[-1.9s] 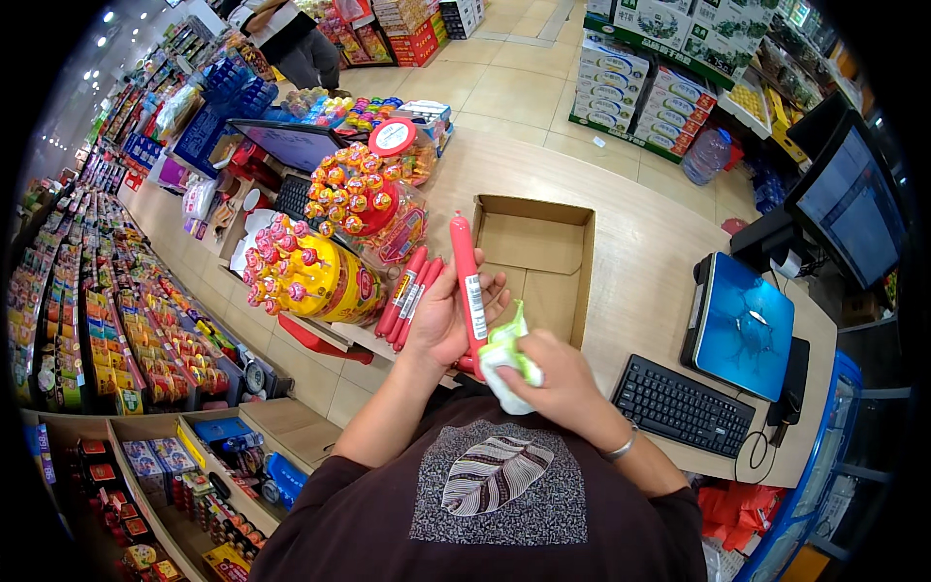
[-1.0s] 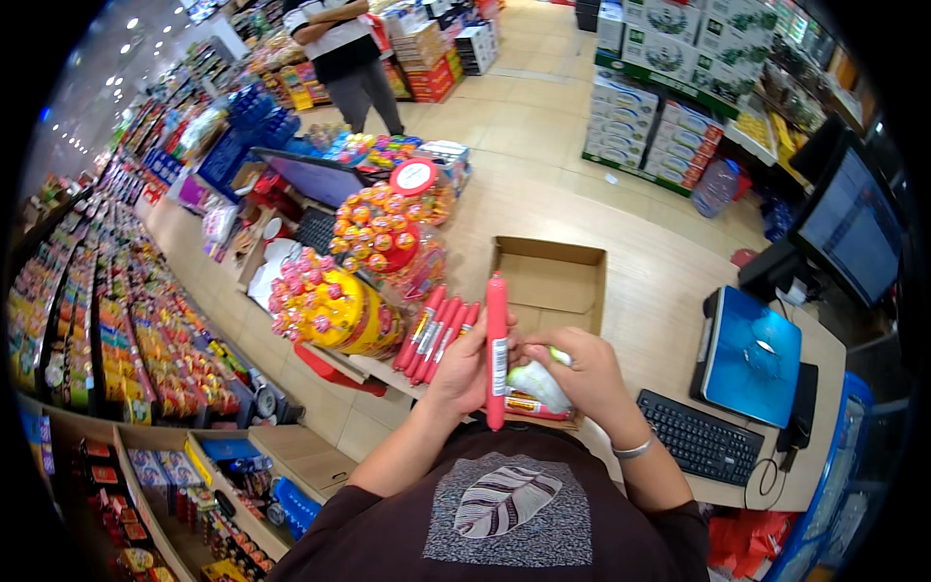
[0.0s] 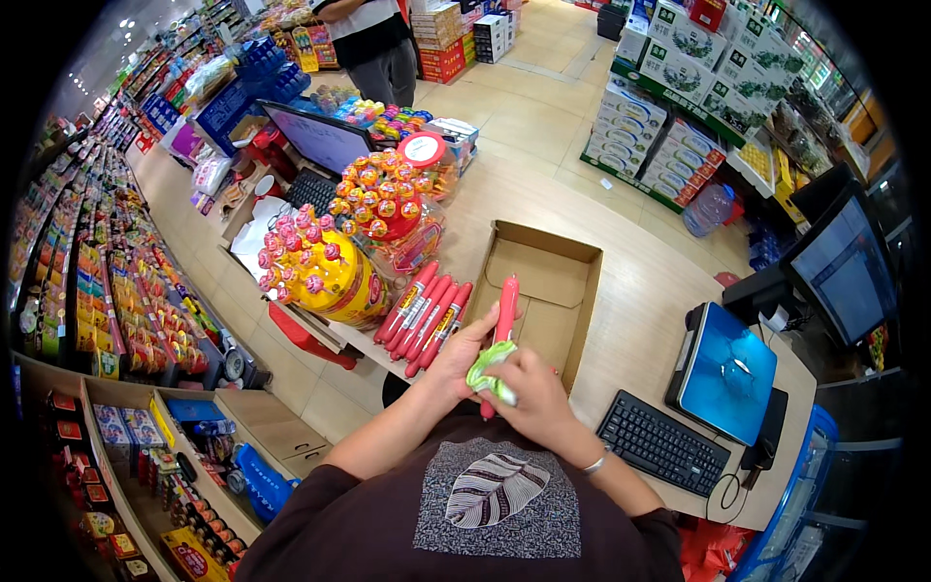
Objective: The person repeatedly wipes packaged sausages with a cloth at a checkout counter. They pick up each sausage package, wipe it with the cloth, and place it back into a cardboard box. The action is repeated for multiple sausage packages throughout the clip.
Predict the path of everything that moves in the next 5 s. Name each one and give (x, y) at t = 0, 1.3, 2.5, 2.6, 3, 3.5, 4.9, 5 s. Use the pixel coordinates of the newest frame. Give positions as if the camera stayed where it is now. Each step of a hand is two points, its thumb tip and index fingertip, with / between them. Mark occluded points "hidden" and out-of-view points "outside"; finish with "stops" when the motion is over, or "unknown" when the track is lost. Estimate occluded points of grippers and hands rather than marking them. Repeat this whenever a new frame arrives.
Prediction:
white cloth with green trim: (492, 372) (570, 367) (564, 349) (543, 351) (575, 338) (568, 354) (540, 379) (535, 383)
red packaged sausage: (500, 343) (412, 303) hidden hidden hidden hidden hidden hidden
red packaged sausage: hidden (509, 359) (536, 338) (545, 328) (556, 346) (556, 354) (557, 316) (545, 306)
left hand: (491, 305)/(516, 314) (447, 300)/(436, 283) (520, 345)/(521, 350) (524, 353)/(522, 346) (541, 391)/(531, 365) (537, 367)/(548, 385) (513, 358)/(524, 382) (508, 350)/(520, 374)
right hand: (497, 390)/(502, 369) (576, 349)/(584, 346) (574, 331)/(580, 317) (531, 352)/(544, 325) (568, 328)/(575, 314) (586, 325)/(568, 320) (543, 381)/(546, 324) (548, 378)/(544, 338)

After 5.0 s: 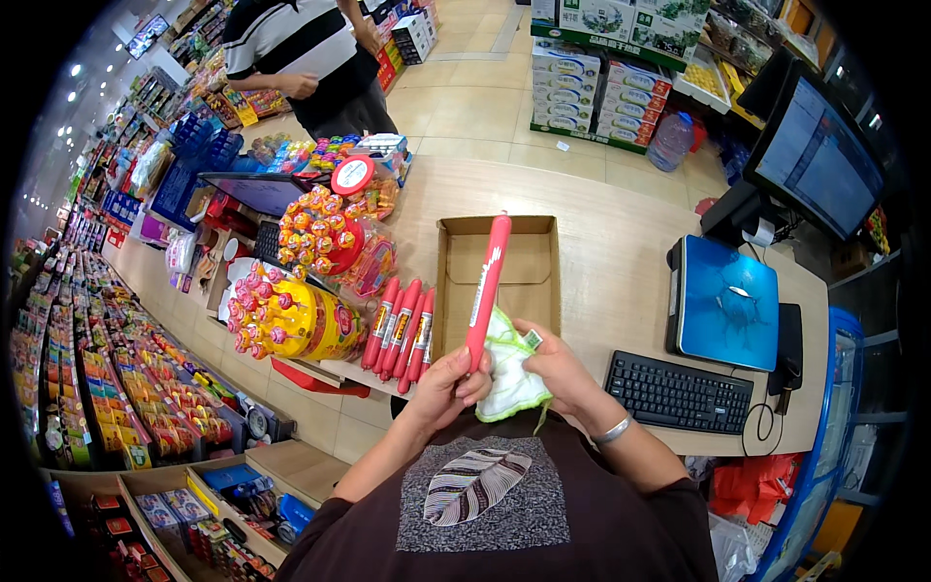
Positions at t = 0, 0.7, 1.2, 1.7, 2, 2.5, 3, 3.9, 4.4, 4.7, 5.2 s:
white cloth with green trim: (509, 371) (527, 306) (496, 322) (545, 292) (503, 323) (501, 370) (546, 364) (511, 360) (564, 318) (573, 341) (565, 348)
red packaged sausage: (486, 295) (483, 291) (528, 310) (533, 342) (524, 297) (480, 330) (444, 332) (503, 332) (491, 358) (452, 341) (380, 323)
left hand: (462, 349)/(485, 368) (466, 353)/(484, 368) (503, 377)/(502, 391) (513, 382)/(534, 386) (505, 376)/(508, 386) (453, 322)/(461, 307) (392, 321)/(404, 313) (497, 373)/(502, 366) (470, 368)/(484, 394) (436, 355)/(453, 375) (404, 345)/(390, 320)
right hand: (520, 363)/(506, 324) (553, 295)/(533, 278) (502, 350)/(494, 321) (555, 262)/(543, 261) (500, 308)/(493, 310) (478, 368)/(478, 359) (523, 344)/(520, 342) (500, 338)/(487, 338) (583, 265)/(558, 279) (603, 274)/(574, 295) (586, 284)/(563, 305)

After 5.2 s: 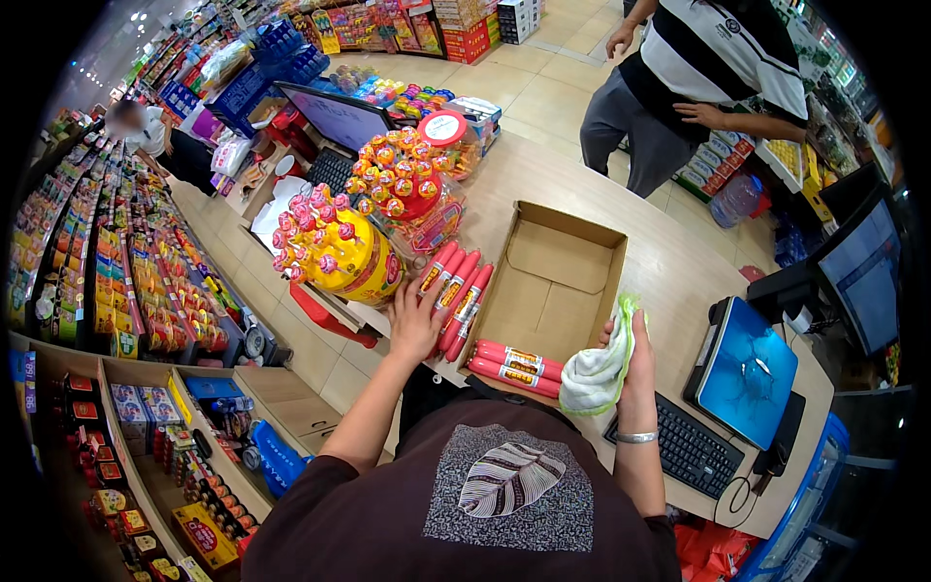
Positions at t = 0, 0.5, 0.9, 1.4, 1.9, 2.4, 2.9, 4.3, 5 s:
white cloth with green trim: (599, 364) (652, 366) (566, 365) (542, 345) (612, 322) (567, 351) (554, 344) (614, 334) (596, 335)
red packaged sausage: (518, 358) (518, 358) (526, 359) (528, 370) (535, 313) (574, 319) (578, 335) (604, 365) (576, 363)
left hand: (443, 311)/(438, 282) (461, 314)/(458, 289) (505, 360)/(510, 348) (511, 372)/(520, 353) (507, 328)/(510, 324) (541, 342)/(550, 337) (546, 347)/(552, 358) (459, 256)/(493, 261) (554, 384)/(554, 377)
right hand: (643, 311)/(615, 323) (676, 326)/(648, 306) (647, 339)/(636, 333) (550, 365)/(556, 345) (652, 307)/(629, 299) (575, 338)/(572, 313) (562, 370)/(561, 334) (682, 300)/(652, 295) (648, 296)/(617, 297)

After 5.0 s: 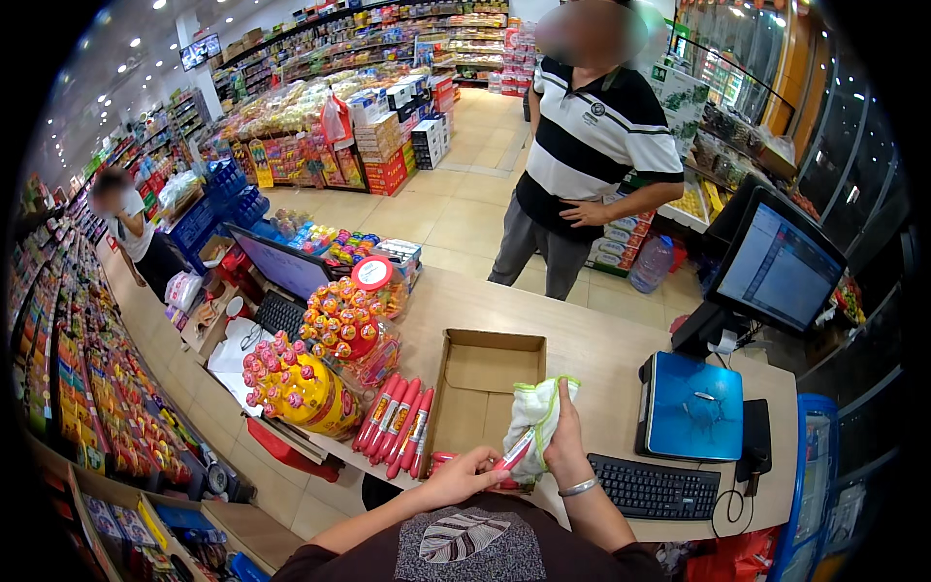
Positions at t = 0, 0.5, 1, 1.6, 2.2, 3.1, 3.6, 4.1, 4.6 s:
white cloth with green trim: (534, 425) (511, 429) (501, 436) (493, 466) (517, 474) (560, 422) (511, 421) (498, 431) (549, 423)
red packaged sausage: (518, 450) (506, 453) (520, 412) (486, 430) (462, 432) (463, 447) (502, 442) (502, 442) (387, 416)
left hand: (505, 472)/(505, 467) (492, 455)/(509, 466) (491, 460)/(501, 461) (456, 418)/(462, 408) (426, 420)/(429, 409) (440, 464)/(452, 459) (485, 461)/(495, 463) (481, 451)/(501, 470) (389, 430)/(377, 417)
right hand: (568, 380)/(542, 389) (547, 393)/(521, 403) (515, 412)/(505, 417) (477, 451)/(472, 444) (505, 450)/(498, 441) (591, 393)/(570, 393) (534, 413)/(515, 404) (516, 429)/(505, 422) (592, 393)/(569, 386)

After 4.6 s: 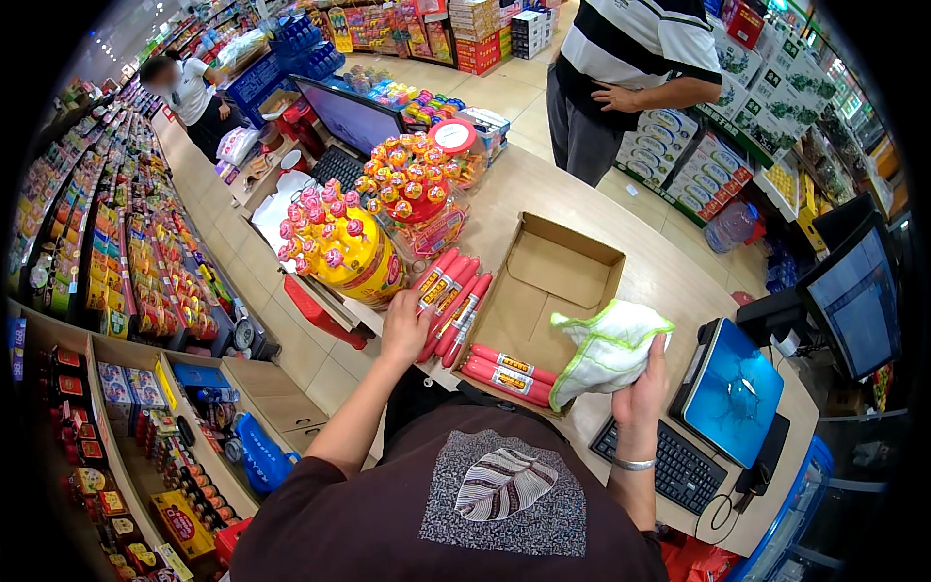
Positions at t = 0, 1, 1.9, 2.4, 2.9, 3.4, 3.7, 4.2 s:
white cloth with green trim: (607, 351) (610, 391) (578, 354) (593, 349) (604, 346) (609, 343) (564, 335) (638, 327)
red packaged sausage: (514, 364) (519, 368) (580, 349) (559, 383) (569, 375) (565, 372) (534, 363) (556, 322)
left hand: (431, 311)/(422, 293) (502, 361)/(509, 353) (549, 369)/(551, 353) (547, 370)/(557, 383) (534, 382)/(540, 386) (530, 371)/(537, 381) (531, 359)/(529, 381) (522, 341)/(537, 361)
right hand: (662, 335)/(639, 318) (589, 380)/(608, 356) (585, 359)/(571, 345) (621, 334)/(607, 327) (640, 333)/(625, 328) (650, 327)/(625, 321) (582, 333)/(556, 330) (672, 326)/(645, 304)

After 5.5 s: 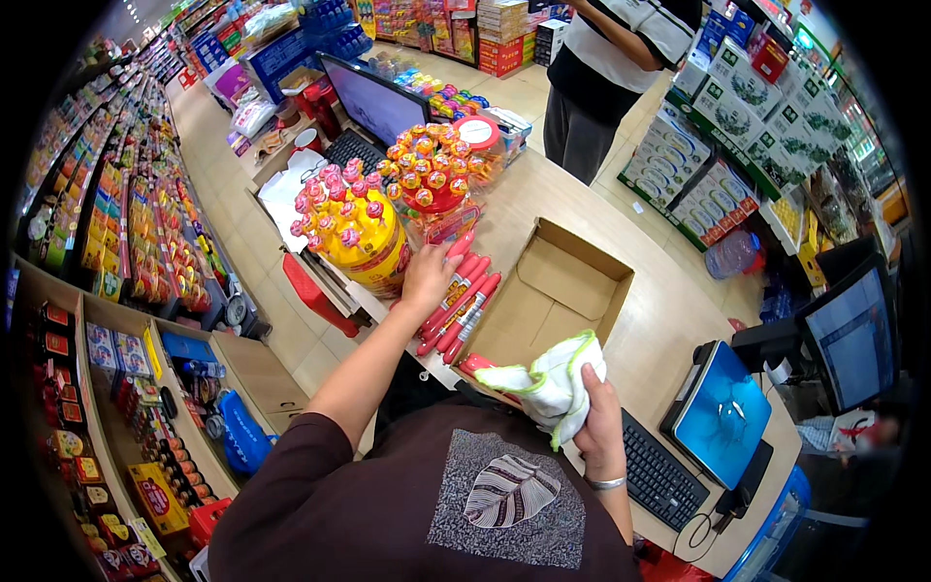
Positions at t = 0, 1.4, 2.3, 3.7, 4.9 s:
white cloth with green trim: (553, 383) (601, 383) (569, 369) (580, 358) (536, 352)
red packaged sausage: hidden (516, 314) (541, 405) (560, 387) (574, 332)
left hand: (460, 262)/(448, 246) (495, 340)/(494, 329) (544, 402)/(537, 418) (546, 398)/(545, 403) (541, 382)/(542, 387)
right hand: (588, 363)/(568, 355) (593, 369)/(610, 346) (618, 354)/(586, 343) (619, 350)/(591, 337) (553, 359)/(543, 360)

